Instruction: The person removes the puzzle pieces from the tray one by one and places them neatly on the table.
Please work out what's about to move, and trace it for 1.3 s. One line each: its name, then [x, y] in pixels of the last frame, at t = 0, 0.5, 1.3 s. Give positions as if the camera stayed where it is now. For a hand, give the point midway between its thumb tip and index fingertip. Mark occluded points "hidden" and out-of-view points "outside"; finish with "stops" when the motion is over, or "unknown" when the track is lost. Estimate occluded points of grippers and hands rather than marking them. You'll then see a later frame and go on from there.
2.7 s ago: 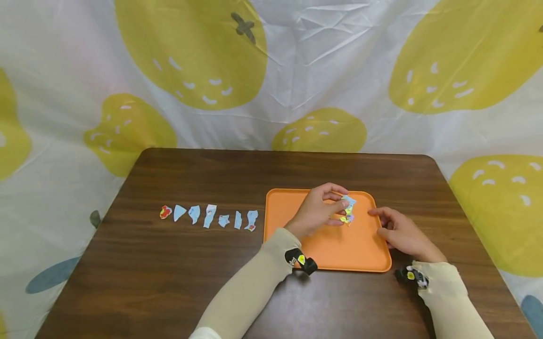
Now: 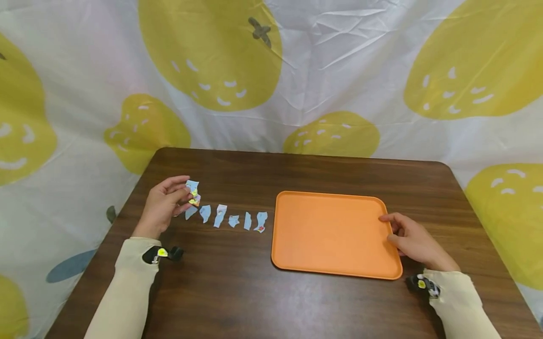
light blue and yellow puzzle piece: hidden [175, 198] [162, 211]

